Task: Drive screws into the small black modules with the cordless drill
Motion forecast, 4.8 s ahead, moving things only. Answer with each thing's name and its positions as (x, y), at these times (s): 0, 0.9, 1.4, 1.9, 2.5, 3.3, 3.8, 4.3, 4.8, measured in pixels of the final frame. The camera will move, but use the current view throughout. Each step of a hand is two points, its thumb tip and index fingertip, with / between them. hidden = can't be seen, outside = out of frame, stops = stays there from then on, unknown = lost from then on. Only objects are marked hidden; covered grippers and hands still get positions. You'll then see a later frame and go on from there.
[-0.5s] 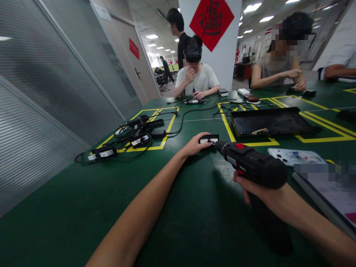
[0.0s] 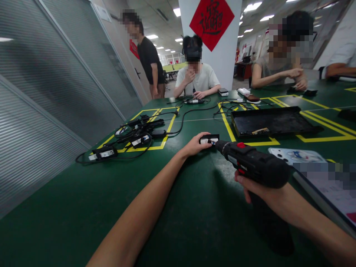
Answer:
black and red cordless drill: (258, 167) (257, 167) (258, 167) (258, 168) (258, 168) (258, 168) (251, 157) (253, 157) (260, 165)
right hand: (239, 175)/(239, 184) (239, 176)/(241, 189) (239, 175)/(240, 187) (240, 175)/(239, 185) (239, 176)/(241, 187) (239, 176)/(245, 192) (229, 167)/(239, 188) (230, 167)/(241, 189) (239, 175)/(238, 178)

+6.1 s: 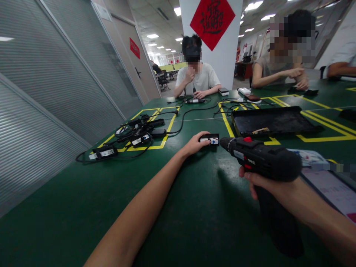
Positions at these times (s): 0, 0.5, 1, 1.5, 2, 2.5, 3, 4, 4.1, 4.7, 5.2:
black and red cordless drill: (266, 163) (264, 165) (261, 166) (259, 167) (258, 170) stops

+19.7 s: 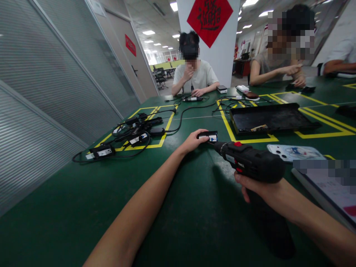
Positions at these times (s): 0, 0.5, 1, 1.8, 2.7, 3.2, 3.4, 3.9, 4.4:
right hand: (238, 175)/(232, 163) (237, 176)/(233, 158) (237, 175)/(232, 161) (237, 175)/(232, 157) stops

